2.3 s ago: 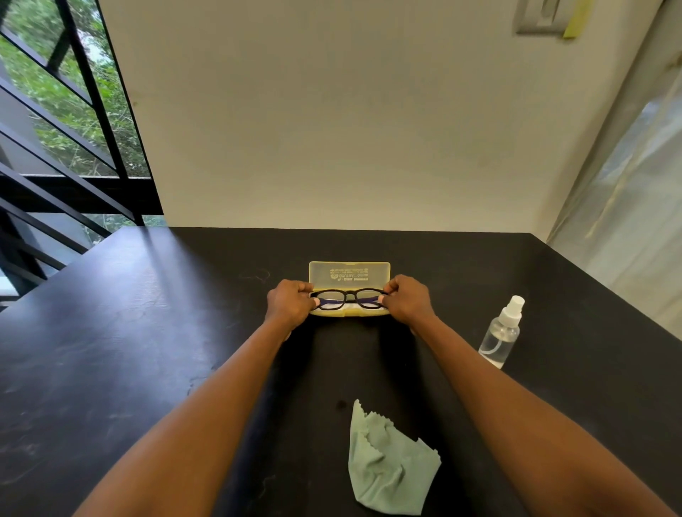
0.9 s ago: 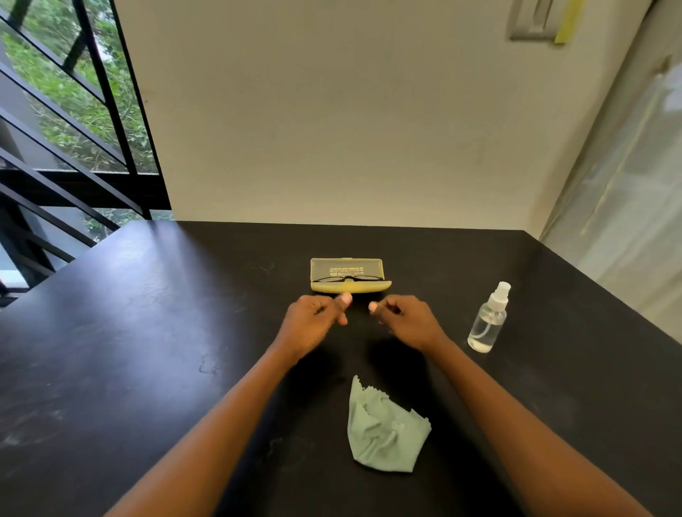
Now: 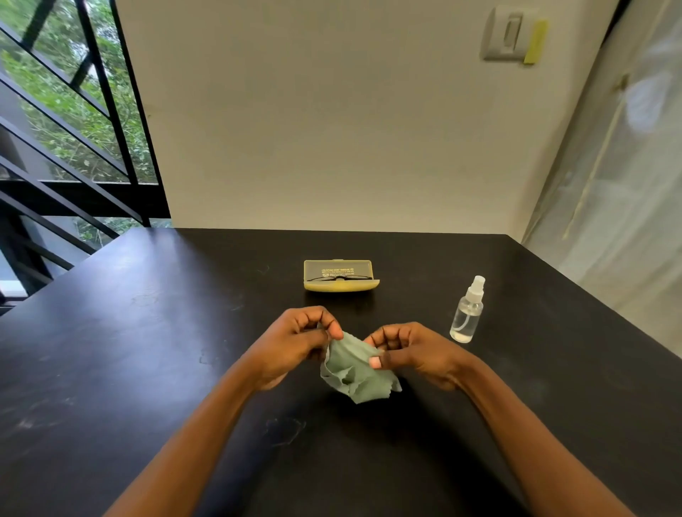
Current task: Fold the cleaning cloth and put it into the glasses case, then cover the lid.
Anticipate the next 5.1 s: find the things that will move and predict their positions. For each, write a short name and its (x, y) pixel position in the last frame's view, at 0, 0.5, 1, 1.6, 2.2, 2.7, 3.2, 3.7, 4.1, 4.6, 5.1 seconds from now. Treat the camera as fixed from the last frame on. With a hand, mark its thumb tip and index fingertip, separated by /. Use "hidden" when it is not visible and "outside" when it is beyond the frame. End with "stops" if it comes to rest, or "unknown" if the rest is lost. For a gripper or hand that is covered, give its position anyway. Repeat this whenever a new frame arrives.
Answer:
light green cleaning cloth: (357, 369) (345, 352) (344, 321) (360, 316) (360, 372) (344, 354) (347, 355) (348, 356) (347, 355) (349, 350) (350, 343)
left hand: (328, 336)/(341, 337) (324, 320)/(317, 302) (308, 297)/(308, 287) (351, 336)/(353, 328) (338, 348)/(348, 336) (327, 348)/(322, 322) (324, 360)/(319, 327) (322, 378)/(320, 363) (316, 383)/(333, 379) (316, 376)/(322, 370) (316, 353)/(321, 350)
right hand: (369, 364)/(361, 352) (391, 325)/(385, 325) (392, 293)/(387, 294) (384, 283)/(378, 287) (383, 333)/(387, 331) (351, 360)/(367, 314) (373, 365)/(372, 328) (379, 388)/(376, 369) (388, 382)/(375, 387) (383, 374)/(376, 358) (390, 356)/(381, 350)

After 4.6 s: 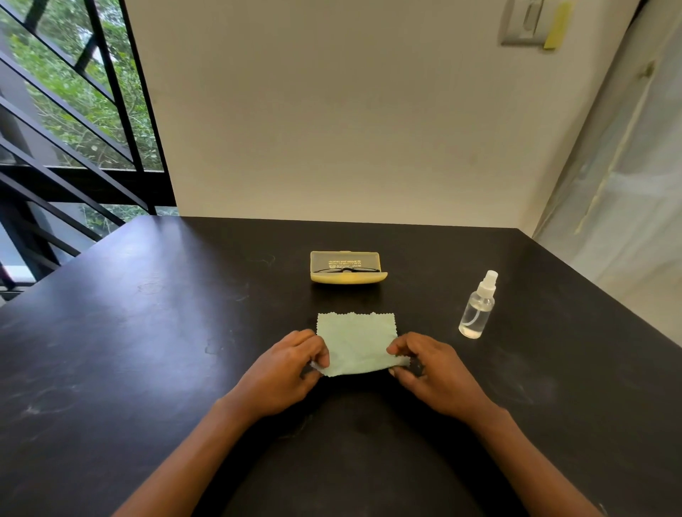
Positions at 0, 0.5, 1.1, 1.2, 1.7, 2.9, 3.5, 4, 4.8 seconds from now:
light green cleaning cloth: (357, 343) (358, 337) (360, 323) (360, 326) (360, 330) (364, 336) (358, 329) stops
left hand: (322, 369)/(329, 363) (324, 346)/(328, 343) (323, 304)/(317, 309) (324, 306)/(316, 310) (325, 305)/(315, 311) (332, 324)/(332, 319) (326, 336)/(335, 321) (325, 336)/(337, 334) (325, 320)/(325, 322)
right hand: (391, 369)/(384, 352) (398, 351)/(389, 344) (389, 307)/(388, 308) (388, 309)/(388, 308) (390, 310)/(393, 304) (398, 324)/(384, 319) (393, 340)/(381, 326) (394, 349)/(386, 349) (394, 327)/(391, 321)

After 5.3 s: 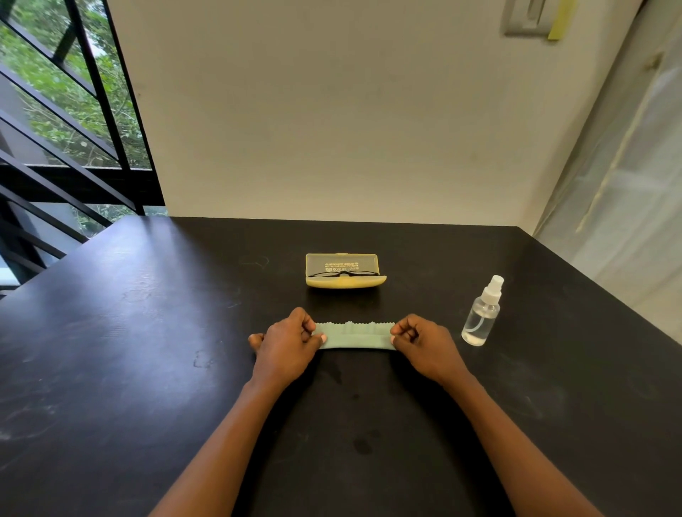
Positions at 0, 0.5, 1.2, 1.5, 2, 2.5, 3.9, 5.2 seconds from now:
left hand: (321, 328)/(314, 327) (322, 343)/(332, 334) (316, 336)/(334, 327) (324, 339)/(328, 336) (323, 320)/(319, 317) (326, 327)/(314, 334) (320, 327)/(309, 319) (349, 332)/(354, 325)
right hand: (393, 335)/(390, 333) (386, 345)/(377, 331) (387, 348)/(381, 345) (387, 339)/(380, 332) (388, 323)/(386, 322) (393, 328)/(386, 321) (399, 345)/(387, 308) (375, 324)/(376, 320)

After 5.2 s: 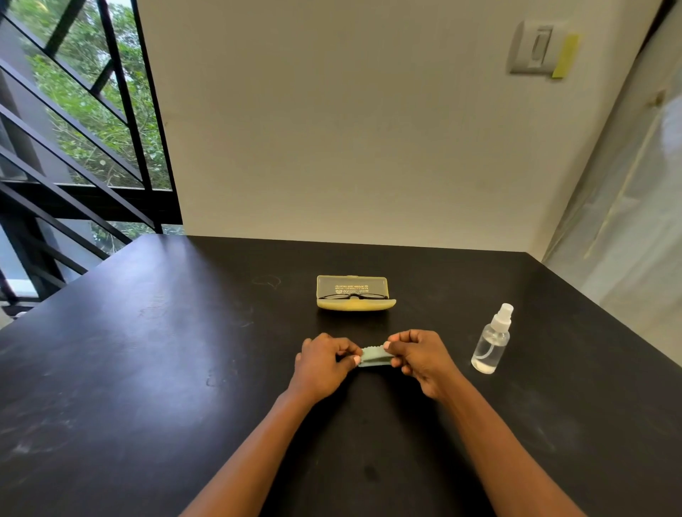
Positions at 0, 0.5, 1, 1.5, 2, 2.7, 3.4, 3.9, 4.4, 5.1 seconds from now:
light green cleaning cloth: (374, 356) (372, 357) (376, 358) (370, 356) (371, 337) (351, 291) (352, 294) (353, 300) stops
left hand: (359, 355)/(364, 348) (358, 347)/(353, 352) (367, 351)/(343, 348) (359, 339)/(350, 334) (362, 323)/(360, 315) (337, 288)/(337, 285) (342, 288)/(334, 286) (343, 295)/(335, 294) (342, 295)/(337, 294) (313, 290)/(313, 294)
right hand: (385, 347)/(386, 344) (381, 352)/(387, 348) (382, 349)/(390, 345) (377, 340)/(390, 335) (366, 322)/(363, 326) (359, 287)/(361, 285) (363, 291)/(365, 291) (364, 298)/(367, 297) (379, 270)/(380, 265) (389, 275)/(378, 270)

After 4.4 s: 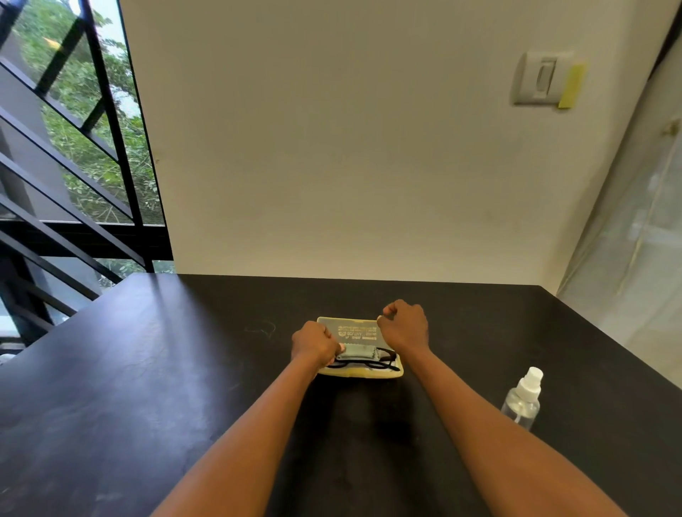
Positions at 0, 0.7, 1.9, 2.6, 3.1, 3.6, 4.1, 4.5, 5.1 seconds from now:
yellow translucent glasses case: (359, 348) (356, 349) (350, 361) (354, 366) (359, 372) (358, 375) (358, 377) (361, 398) (364, 422)
left hand: (343, 346)/(337, 346) (310, 341)/(310, 346) (321, 348)/(316, 351) (343, 368)/(339, 338) (346, 374)/(349, 339) (346, 379)/(345, 355) (332, 372)/(311, 358) (318, 384)/(315, 378) (320, 404)/(316, 395)
right hand: (383, 317)/(384, 311) (394, 322)/(381, 315) (374, 372)/(382, 361) (372, 376)/(367, 342) (372, 380)/(368, 346) (369, 377)/(371, 373) (397, 364)/(406, 354) (414, 380)/(405, 370) (415, 398)/(407, 398)

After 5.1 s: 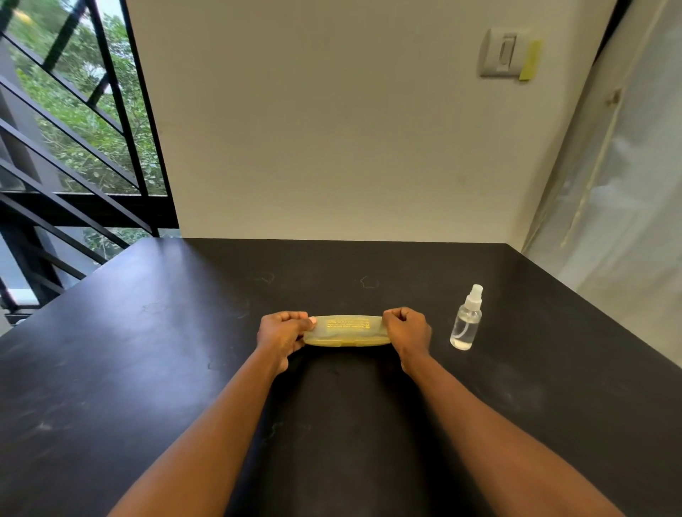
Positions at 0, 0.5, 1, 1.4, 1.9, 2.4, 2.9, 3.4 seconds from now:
small clear spray bottle: (467, 320) (467, 320) (467, 320) (467, 320) (467, 319) (432, 310) (404, 311) (403, 315)
left hand: (313, 322)/(309, 317) (294, 307)/(293, 311) (393, 306)/(402, 316) (437, 332)/(446, 332) (460, 321)/(453, 304) (426, 307)/(422, 298) (400, 308)/(394, 296) (388, 311)/(384, 300)
right hand: (388, 315)/(382, 316) (399, 307)/(393, 307) (438, 323)/(437, 338) (484, 336)/(482, 333) (480, 318)/(474, 307) (443, 306)/(435, 298) (415, 308)/(408, 299) (423, 308)/(416, 301)

